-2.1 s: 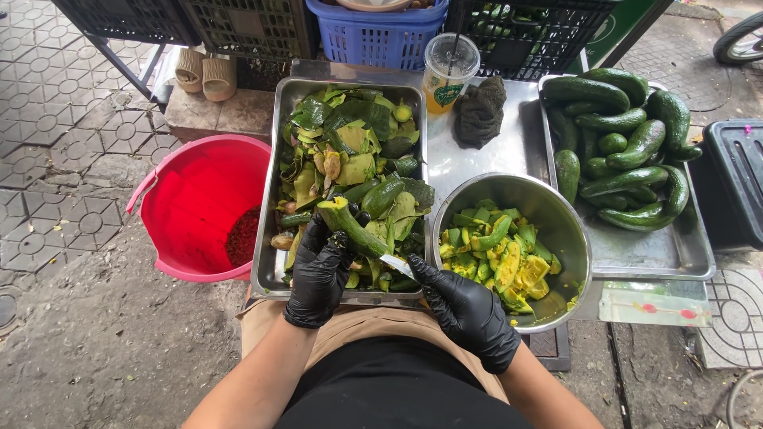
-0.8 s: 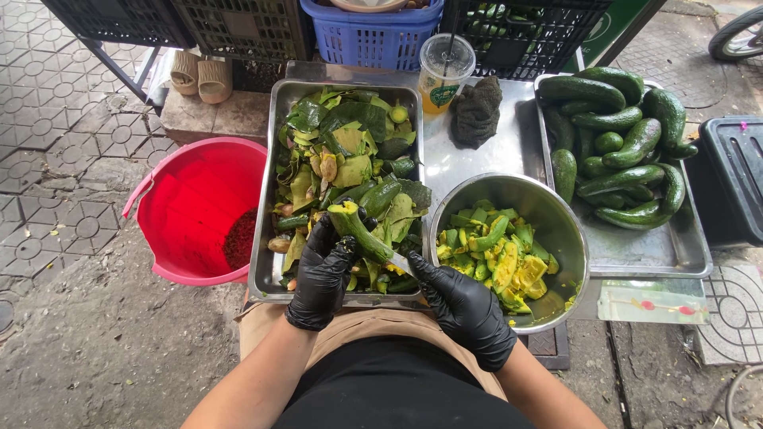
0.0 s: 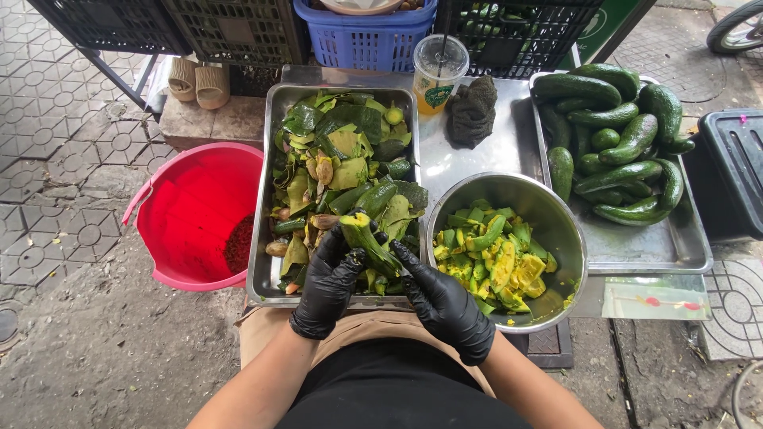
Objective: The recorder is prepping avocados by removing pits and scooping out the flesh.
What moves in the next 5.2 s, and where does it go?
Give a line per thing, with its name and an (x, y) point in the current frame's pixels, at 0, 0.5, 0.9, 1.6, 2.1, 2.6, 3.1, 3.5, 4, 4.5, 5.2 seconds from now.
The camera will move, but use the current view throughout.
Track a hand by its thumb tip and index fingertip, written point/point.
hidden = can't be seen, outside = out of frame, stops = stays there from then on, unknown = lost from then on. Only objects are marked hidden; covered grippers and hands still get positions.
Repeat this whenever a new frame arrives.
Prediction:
knife with orange handle: (408, 276) (432, 297) (441, 295) (499, 274) (532, 280) (516, 256) (519, 234) (531, 244) (537, 252) (520, 245) (508, 241)
long green avocado with cut tip: (368, 242) (385, 243) (393, 233) (466, 210) (500, 214) (474, 212) (467, 215) (465, 219) (476, 229) (453, 201) (478, 219)
left hand: (361, 257)/(355, 222) (372, 252)/(373, 224) (406, 255)/(398, 212) (472, 230)/(473, 203) (497, 234)/(506, 209) (483, 229)/(484, 209) (476, 235)/(480, 211) (472, 242)/(480, 214) (478, 255)/(493, 221) (465, 220)/(462, 192) (482, 235)/(480, 208)
right hand: (408, 287)/(396, 249) (429, 270)/(410, 267) (434, 274)/(424, 248) (505, 238)/(496, 251) (543, 247)/(537, 273) (514, 258)/(517, 239) (517, 252)/(521, 219) (532, 250)/(536, 222) (542, 259)/(537, 229) (504, 239)/(506, 223) (490, 236)/(490, 239)

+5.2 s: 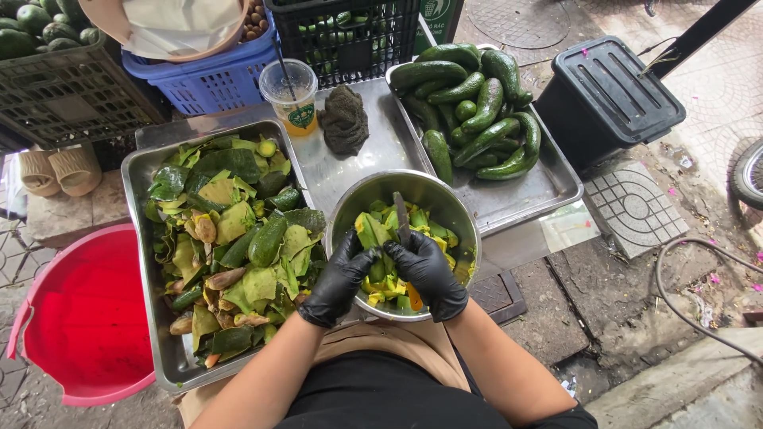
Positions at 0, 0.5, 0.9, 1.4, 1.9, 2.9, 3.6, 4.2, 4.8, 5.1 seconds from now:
knife with orange handle: (407, 244) (410, 247) (422, 244) (425, 230) (313, 262) hidden hidden hidden (423, 262) (416, 262)
long green avocado with cut tip: (372, 234) (366, 238) (381, 232) (316, 229) (213, 254) (372, 244) (390, 249) (390, 260) hidden hidden
plump green avocado: (267, 241) (267, 241) (267, 241) (267, 241) (267, 241) (267, 241) (267, 241) (267, 241) (270, 243) (208, 217)
light green avocado peel: hidden (382, 233) (398, 228) (398, 213) (335, 235) (229, 272) stops
left hand: (377, 249)/(371, 222) (349, 220)/(364, 205) (378, 231)/(383, 216) (297, 216)/(310, 204) (205, 262)/(194, 229) (371, 253)/(375, 230) (384, 256)/(390, 229) (358, 239)/(350, 206) (281, 255)/(274, 241) (218, 223)/(212, 203)
right hand: (388, 245)/(390, 248) (396, 239)/(401, 241) (404, 239)/(403, 238) (412, 217)/(412, 214) (308, 256)/(297, 252) (404, 272)/(380, 232) (415, 272)/(415, 231) (430, 273)/(432, 231) (424, 281)/(424, 240) (417, 282)/(419, 246)

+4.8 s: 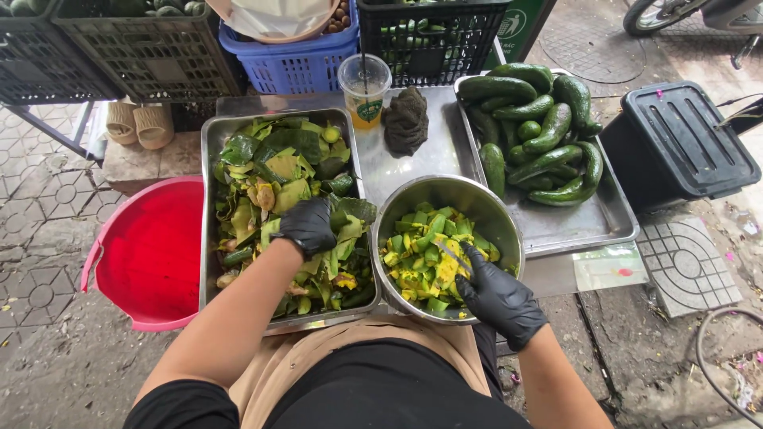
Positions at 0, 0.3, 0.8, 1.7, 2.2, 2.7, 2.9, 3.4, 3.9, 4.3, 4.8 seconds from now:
knife with orange handle: (463, 263) (455, 262) (342, 249) (330, 266) (324, 277) (321, 249) (308, 251) (338, 271) (324, 246) (299, 263) (310, 274)
plump green avocado: (320, 217) (274, 180) (325, 231) (295, 273) (299, 257) (298, 261) (286, 258) (273, 259) (269, 254) (277, 260) (279, 263)
left hand: (327, 231)/(322, 217) (281, 188)/(278, 170) (309, 232)/(319, 225) (287, 278)/(301, 249) (293, 261)/(306, 251) (300, 269)/(306, 248) (287, 267)/(290, 247) (256, 266)/(280, 249) (263, 268)/(271, 245) (294, 282)/(270, 242) (297, 282)/(273, 245)
right hand: (460, 281)/(467, 242) (454, 281)/(461, 247) (346, 267)/(346, 225) (342, 275)/(334, 243) (332, 290)/(330, 249) (326, 265)/(323, 240) (320, 267)/(314, 240) (323, 258)/(318, 225) (333, 261)/(326, 236) (345, 291)/(292, 258) (358, 294)/(307, 260)

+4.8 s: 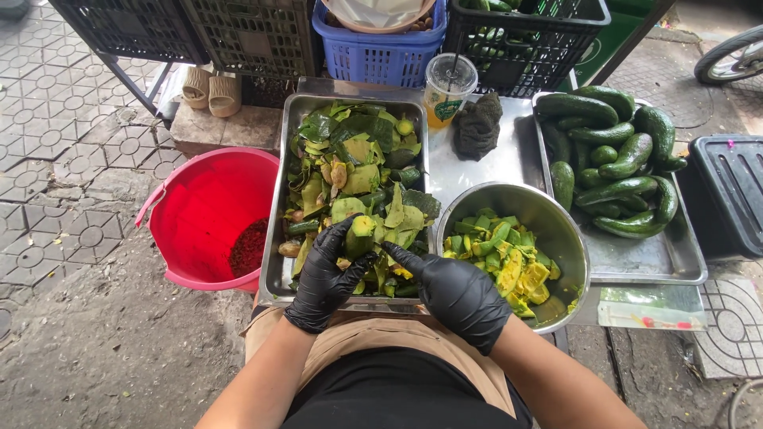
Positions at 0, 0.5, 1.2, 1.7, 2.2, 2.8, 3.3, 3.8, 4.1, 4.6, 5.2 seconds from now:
knife with orange handle: (387, 253) (385, 264) (411, 255) (398, 259) (447, 235) (473, 241) (456, 238) (452, 247) (480, 247) (495, 242) (522, 244)
plump green avocado: (359, 237) (347, 227) (369, 229) (377, 236) (398, 231) (425, 237) (416, 236) (410, 228) (420, 226) (434, 231) (441, 237)
broad light green avocado peel: hidden hidden hidden hidden hidden hidden hidden hidden (461, 234) (469, 236) (496, 239)
left hand: (371, 259)/(357, 219) (352, 242)/(344, 217) (367, 246)/(366, 227) (381, 257)/(372, 227) (392, 245)/(395, 226) (416, 244)/(418, 230) (413, 247)/(411, 225) (414, 234)/(414, 223) (407, 211)/(429, 211) (438, 216)/(455, 219) (448, 226)/(454, 225)
right hand: (429, 281)/(388, 239) (415, 289)/(382, 252) (399, 264)/(398, 242) (397, 265)/(400, 252) (426, 250)/(424, 239) (450, 238)/(447, 234) (434, 239)/(433, 228) (431, 235)/(428, 235) (470, 226)/(464, 227) (472, 230)/(472, 225) (502, 229)/(502, 225)

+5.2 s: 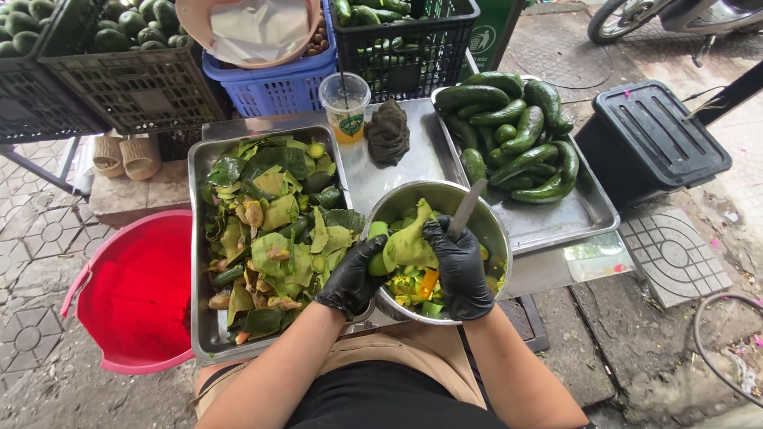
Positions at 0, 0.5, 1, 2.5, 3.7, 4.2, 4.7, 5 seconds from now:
knife with orange handle: (451, 238) (397, 244) (368, 259) (457, 282) (444, 298) (367, 253) (421, 288) (449, 307)
plump green avocado: (379, 249) (269, 215) (331, 238) (405, 245) (402, 246) (345, 257) (387, 259) (416, 255)
broad light green avocado peel: (411, 242) (368, 244) (301, 307) stops
brown avocado pit: hidden hidden hidden (402, 244) (410, 248) (298, 242) stops
left hand: (381, 236)/(390, 234) (255, 214)/(273, 196) (326, 243)/(334, 216) (401, 254)/(406, 232) (409, 256)/(412, 236) (323, 245)/(346, 237) (358, 244)/(384, 239) (395, 243)/(412, 239)
right hand: (429, 228)/(429, 225) (384, 234)/(381, 227) (375, 266)/(364, 238) (454, 259)/(450, 242) (437, 282)/(427, 259) (373, 265)/(364, 241) (403, 277)/(401, 244) (429, 269)/(430, 241)

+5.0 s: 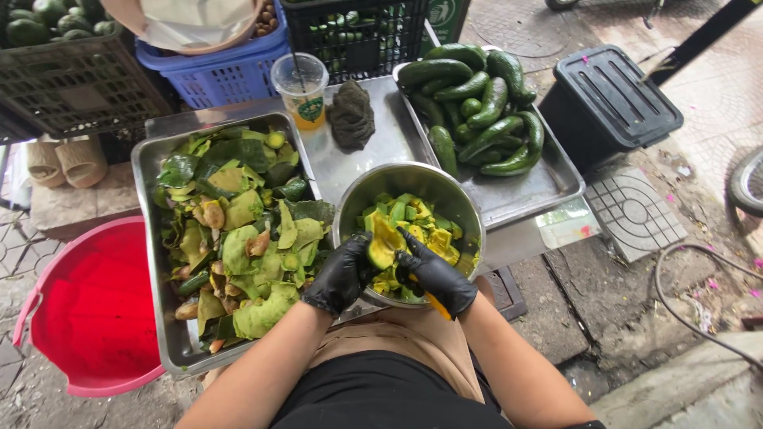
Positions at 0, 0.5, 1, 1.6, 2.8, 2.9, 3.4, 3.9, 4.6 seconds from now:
knife with orange handle: (423, 290) (455, 243) (429, 256) (422, 254) (313, 251) (308, 250) (333, 251) (330, 265) (358, 232)
plump green avocado: (384, 242) (407, 217) (412, 228) stops
small dark green avocado: hidden hidden (262, 232) (269, 228) (290, 245) (289, 247) (265, 247) (279, 236) (327, 226)
left hand: (362, 231)/(379, 225) (393, 210)/(401, 198) (275, 236)/(270, 223) (266, 239)/(261, 234) (299, 256)/(295, 242) (298, 257)/(290, 245) (280, 260)/(272, 237) (278, 248)/(274, 224) (338, 243)/(332, 212)
right hand: (399, 255)/(398, 226) (458, 249)/(466, 215) (432, 276)/(435, 235) (418, 275)/(426, 231) (322, 265)/(313, 231) (318, 264)/(309, 233) (322, 229)/(312, 232) (312, 250)/(298, 232) (388, 259)/(357, 223)

